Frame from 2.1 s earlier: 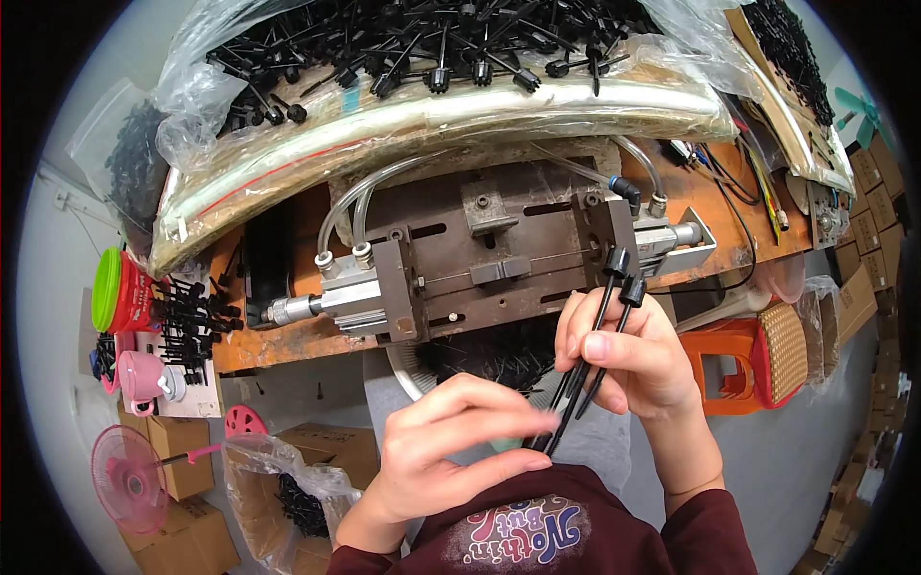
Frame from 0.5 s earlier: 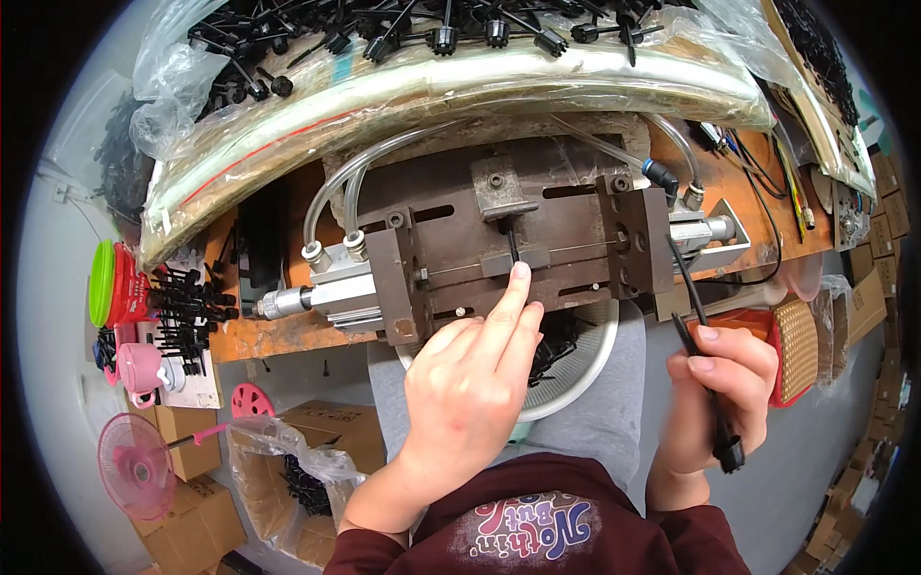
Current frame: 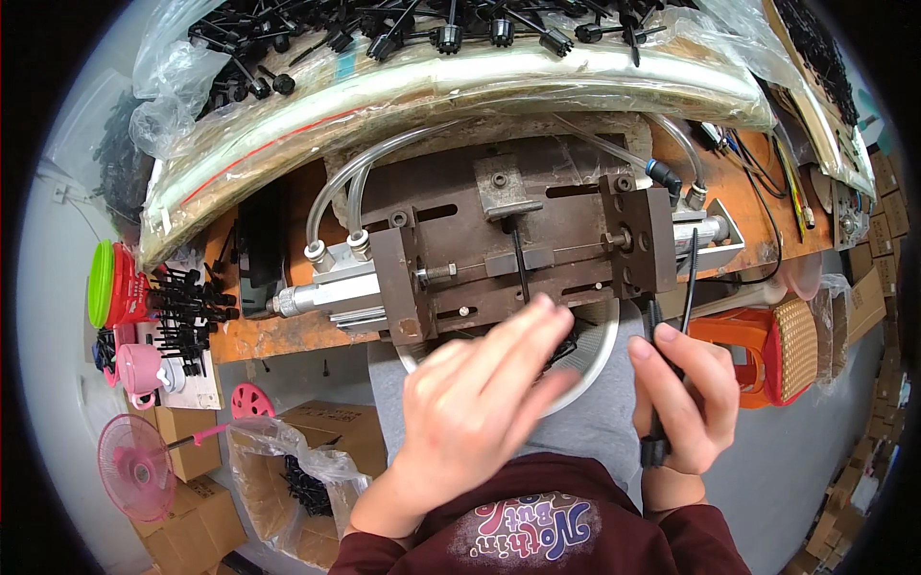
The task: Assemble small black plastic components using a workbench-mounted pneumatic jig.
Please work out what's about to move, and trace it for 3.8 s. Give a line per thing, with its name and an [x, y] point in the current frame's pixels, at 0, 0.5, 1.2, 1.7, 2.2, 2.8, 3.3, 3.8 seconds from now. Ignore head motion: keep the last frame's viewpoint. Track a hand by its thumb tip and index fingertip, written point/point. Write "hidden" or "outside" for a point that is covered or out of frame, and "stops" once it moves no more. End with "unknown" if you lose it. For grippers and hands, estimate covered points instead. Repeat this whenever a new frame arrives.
black plastic pin: [656, 381] [530, 301] [518, 251] hidden hidden hidden hidden hidden
black plastic pin: hidden [649, 290] [647, 331] [556, 331] [517, 249] [516, 246] hidden hidden
black plastic pin: [688, 309] [648, 384] [649, 399] [623, 448] [676, 382] [588, 338] [514, 254] [515, 246]
left hand: [566, 375]/[557, 332] [534, 382]/[542, 349] [530, 344]/[531, 311] [555, 410]/[560, 367] [529, 346]/[528, 317] [526, 345]/[528, 316] [539, 447]/[533, 410] [545, 461]/[540, 436]
right hand: [628, 360]/[632, 345] [614, 344]/[642, 335] [600, 387]/[636, 386] [575, 418]/[572, 400] [619, 464]/[665, 354] [579, 399]/[581, 379] [549, 353]/[545, 331] [541, 348]/[532, 322]

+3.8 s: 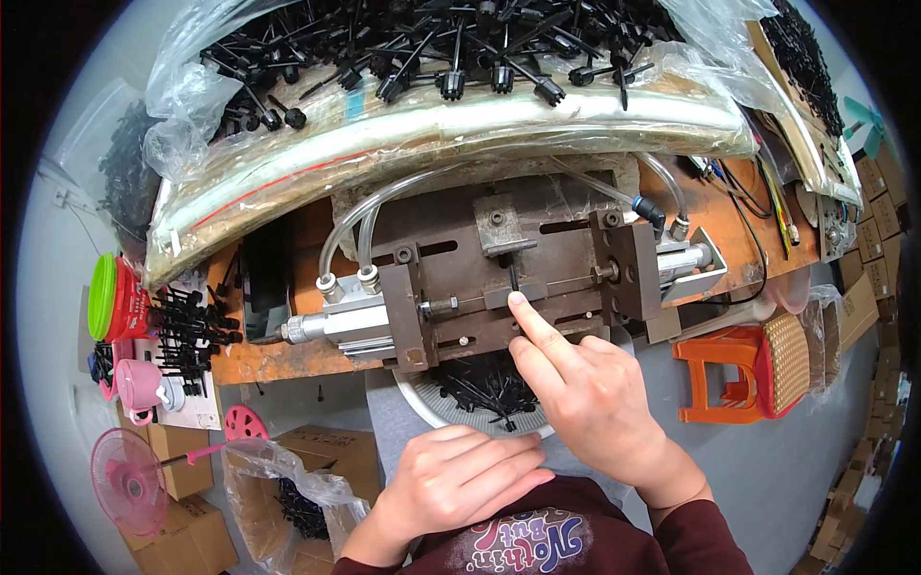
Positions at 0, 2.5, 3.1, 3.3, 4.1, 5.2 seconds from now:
black plastic pin: hidden hidden hidden [569, 321] [517, 318] [515, 280]
black plastic pin: hidden hidden hidden hidden [660, 283] [631, 388]
black plastic pin: hidden [601, 41] [701, 39] [635, 261] [667, 289] [634, 402]
left hand: [542, 478]/[537, 454] outside [430, 506]/[274, 528] [513, 432]/[476, 370] [532, 407]/[526, 382] [532, 373]/[532, 346]
right hand: [537, 373]/[529, 349] [613, 51]/[595, 38] [714, 42]/[704, 21] [638, 248]/[624, 220] [681, 283]/[681, 259] [655, 361]/[644, 356]

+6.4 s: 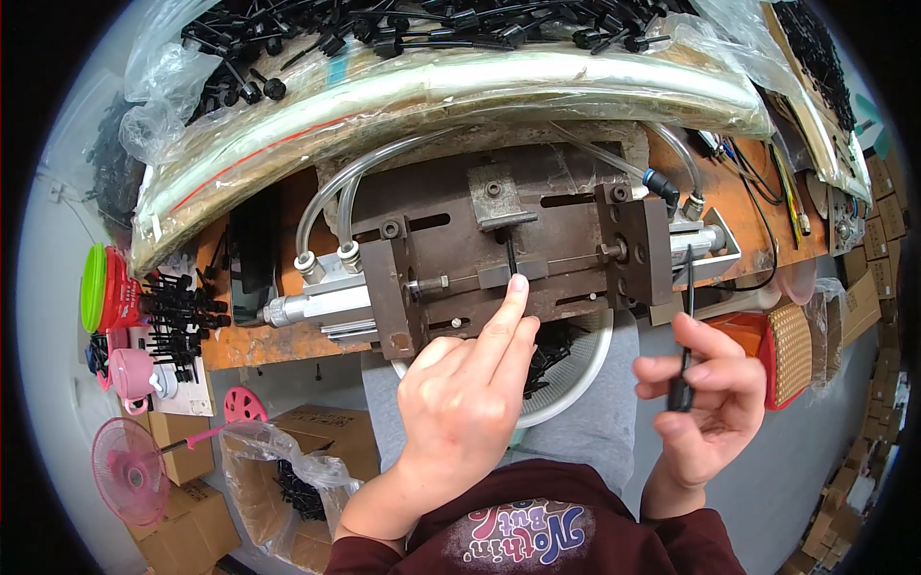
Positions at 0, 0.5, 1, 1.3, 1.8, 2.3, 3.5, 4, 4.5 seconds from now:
black plastic pin: [511, 256] [495, 325] [479, 368] [491, 391] [507, 424] [514, 439] [518, 429] hidden hidden
black plastic pin: [685, 338] [521, 284] [511, 255] [518, 288] hidden hidden hidden hidden hidden
left hand: [521, 358]/[524, 327] [506, 405]/[505, 376] [495, 441]/[480, 409] [497, 459]/[487, 431] [505, 495]/[499, 466] [510, 514]/[504, 483] [521, 509]/[514, 480] unknown
right hand: [648, 423]/[691, 372] [547, 373]/[548, 347] [541, 355]/[531, 335] [521, 382]/[521, 352] [509, 431]/[503, 428] [513, 450]/[510, 439] [505, 449]/[512, 427] [571, 367]/[556, 352] [620, 413]/[607, 393]

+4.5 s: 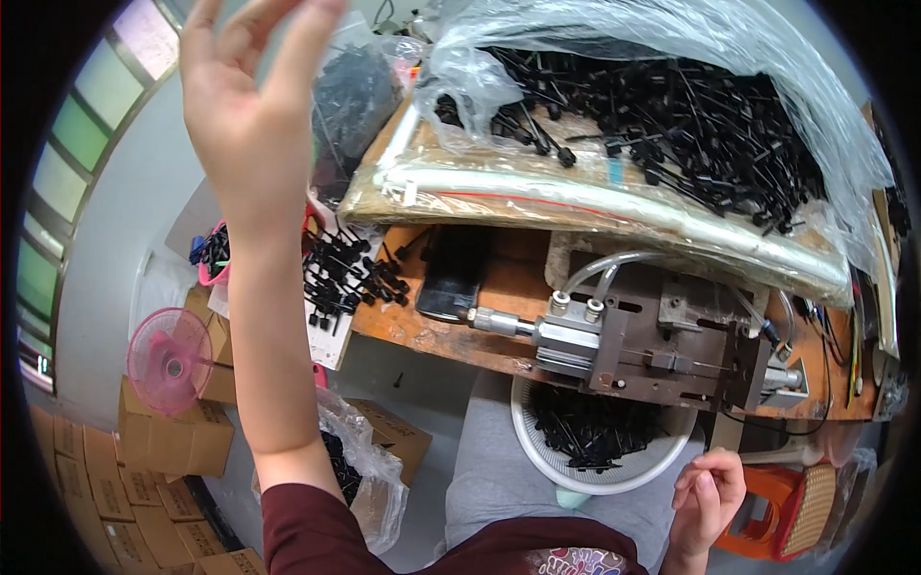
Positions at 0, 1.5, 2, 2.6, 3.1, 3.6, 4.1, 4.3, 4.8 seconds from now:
black plastic pin: hidden hidden hidden [715, 421] [679, 375] [677, 351] [674, 348] [676, 375] hidden
black plastic pin: hidden hidden hidden hidden [760, 402] [753, 438] [712, 447] [709, 440] [665, 353]
black plastic pin: hidden [799, 162] [851, 190] [758, 383] [775, 412] [763, 449] [727, 484] [727, 421] [736, 449]
left hand: [337, 7]/outside [621, 518]/[648, 480] [625, 522]/[654, 482] [653, 469]/[677, 406] [643, 439]/[666, 413] [645, 417]/[661, 396] [641, 413]/[654, 394] [653, 462]/[677, 429] [647, 424]/[657, 404]
right hand: [703, 473]/[697, 460] [770, 158]/[771, 154] [851, 176]/[840, 168] [776, 363]/[763, 364] [781, 399]/[771, 375] [742, 441]/[766, 396] [704, 451]/[720, 444] [691, 465]/[712, 446] [677, 479]/[730, 426]

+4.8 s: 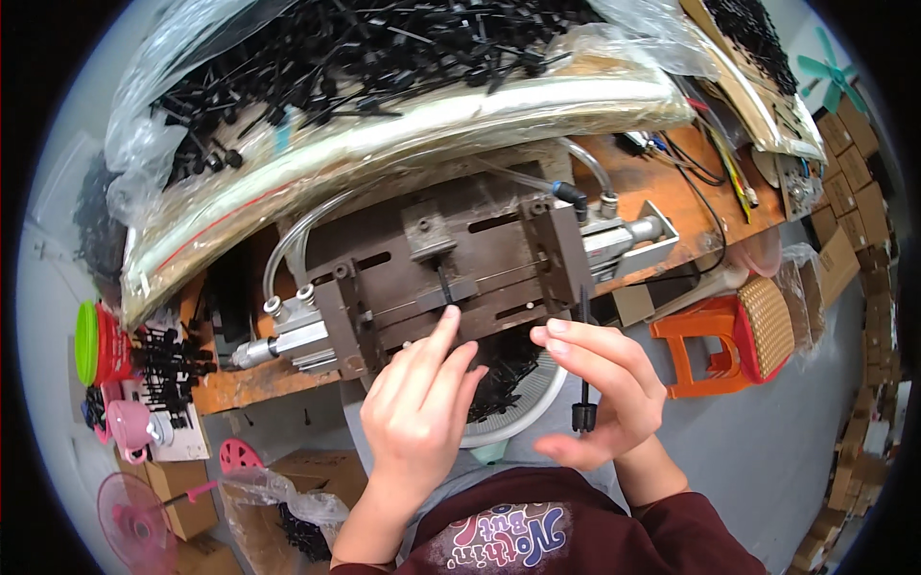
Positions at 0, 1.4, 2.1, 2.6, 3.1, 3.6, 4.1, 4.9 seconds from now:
black plastic pin: [446, 287] [424, 383] [466, 435] hidden hidden hidden hidden hidden
black plastic pin: [584, 367] [448, 280] hidden hidden hidden hidden hidden hidden
thin black plastic pin: hidden hidden hidden hidden hidden [174, 385] [207, 408] [495, 433]
left hand: [474, 371]/[464, 350] [447, 445]/[428, 416] [482, 470]/[469, 452] [427, 502]/[425, 488] unknown
right hand: [522, 433]/[554, 345] [482, 361]/[481, 351] [466, 375]/[453, 372] [650, 206]/[615, 204] [571, 377]/[556, 378] [521, 384]/[512, 354] [532, 393]/[529, 374] [511, 373]/[495, 390]

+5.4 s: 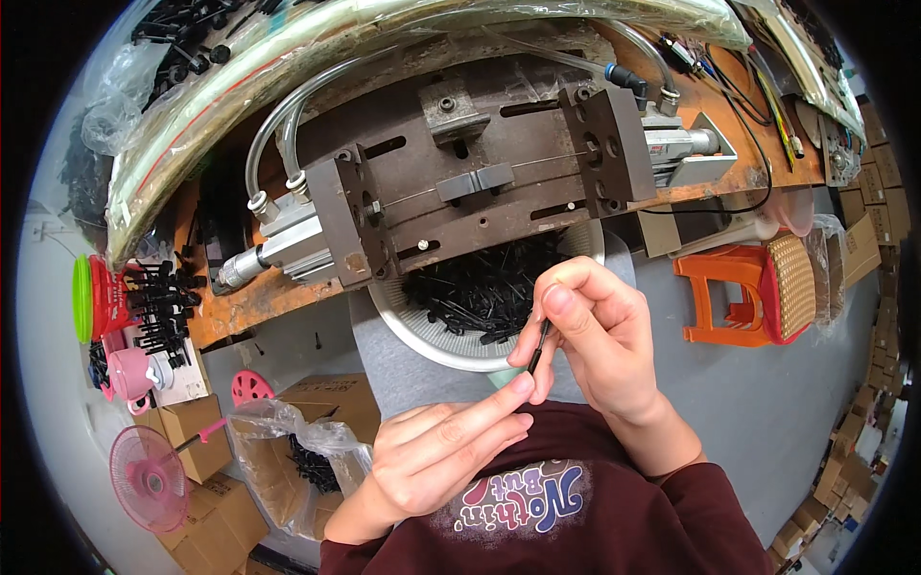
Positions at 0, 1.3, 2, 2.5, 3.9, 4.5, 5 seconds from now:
white plastic basket of black parts: [482, 298] [482, 298] [482, 298] [482, 298] [484, 262] [481, 270] [474, 274]
thin black plastic pin: [537, 352] [537, 363] [547, 342] [473, 173] hidden hidden hidden
left hand: [520, 438]/[515, 416] [523, 446]/[514, 420] [517, 434]/[520, 408] [499, 278]/[492, 254] [487, 346]/[477, 319] [458, 360]/[458, 347] [464, 376]/[458, 358]
right hand: [554, 288]/[531, 309] [547, 323]/[529, 324] [539, 342]/[530, 349] [566, 322]/[551, 301] [500, 367]/[499, 362] [474, 360]/[476, 353] [481, 366]/[480, 361]

